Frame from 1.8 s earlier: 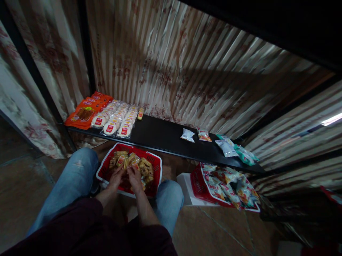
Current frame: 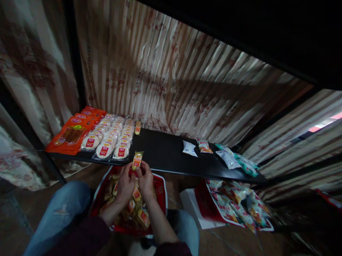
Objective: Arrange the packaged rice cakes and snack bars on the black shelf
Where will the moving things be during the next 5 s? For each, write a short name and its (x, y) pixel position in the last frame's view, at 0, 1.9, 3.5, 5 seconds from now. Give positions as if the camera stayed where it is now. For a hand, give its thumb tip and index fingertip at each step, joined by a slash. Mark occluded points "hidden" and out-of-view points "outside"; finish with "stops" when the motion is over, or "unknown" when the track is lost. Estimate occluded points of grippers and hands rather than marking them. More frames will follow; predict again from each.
gold-wrapped snack bar: (137, 161) (139, 132) stops
right hand: (138, 168)/(139, 161) (140, 140)/(139, 138) (143, 147)/(140, 144) (141, 197)/(140, 193)

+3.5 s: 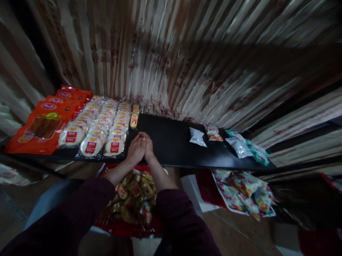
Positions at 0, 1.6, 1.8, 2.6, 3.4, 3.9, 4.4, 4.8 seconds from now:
gold-wrapped snack bar: hidden (137, 189) (138, 191) (134, 193) (129, 203) (128, 204) (129, 192) (132, 193)
right hand: (141, 139)/(138, 135) (141, 197)/(140, 192) (143, 198)/(141, 195) (139, 200)/(139, 197) (139, 200)/(138, 196) (138, 202)/(136, 197) (134, 202)/(132, 199) (135, 201)/(134, 197)

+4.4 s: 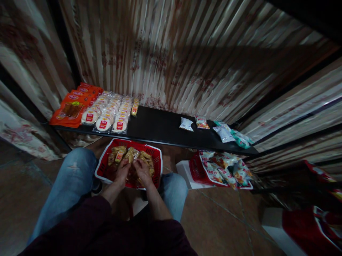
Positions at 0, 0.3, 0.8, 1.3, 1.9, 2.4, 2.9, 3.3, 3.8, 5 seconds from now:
gold-wrapped snack bar: (131, 156) (133, 158) (135, 158) (135, 147) (139, 127) (139, 121) (136, 115) (136, 112) stops
left hand: (131, 163)/(129, 159) (133, 167)/(133, 161) (133, 164)/(133, 158) (132, 153)/(132, 149) (134, 133)/(137, 129) (136, 125)/(138, 122) (137, 119)/(138, 117) (137, 118)/(138, 115) stops
right hand: (135, 161)/(133, 161) (135, 162)/(135, 161) (138, 159)/(137, 156) (136, 153)/(137, 146) (140, 133)/(140, 128) (140, 126)/(140, 122) (137, 120)/(138, 117) (137, 119)/(137, 115) (137, 119)/(137, 115) (140, 114)/(140, 112)

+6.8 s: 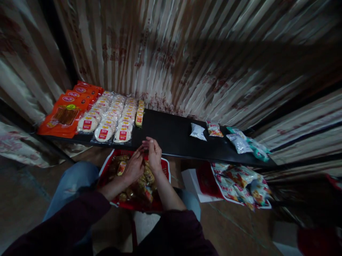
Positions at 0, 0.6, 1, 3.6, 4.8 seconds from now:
left hand: (141, 162)/(149, 154) (116, 181)/(120, 173) (121, 169)/(121, 159) unknown
right hand: (152, 140)/(146, 139) (142, 185)/(139, 183) (143, 180)/(139, 178) (144, 175)/(145, 170) (146, 174)/(146, 169)

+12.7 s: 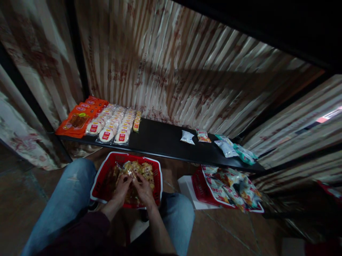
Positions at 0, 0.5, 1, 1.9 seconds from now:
gold-wrapped snack bar: (132, 174) (132, 172) (135, 167) (138, 135)
left hand: (133, 176)/(130, 178) (131, 177)/(130, 178) (131, 175)/(132, 169) (136, 146)/(139, 140)
right hand: (134, 179)/(135, 174) (134, 181)/(136, 171) (136, 171)/(135, 168) (139, 140)/(141, 135)

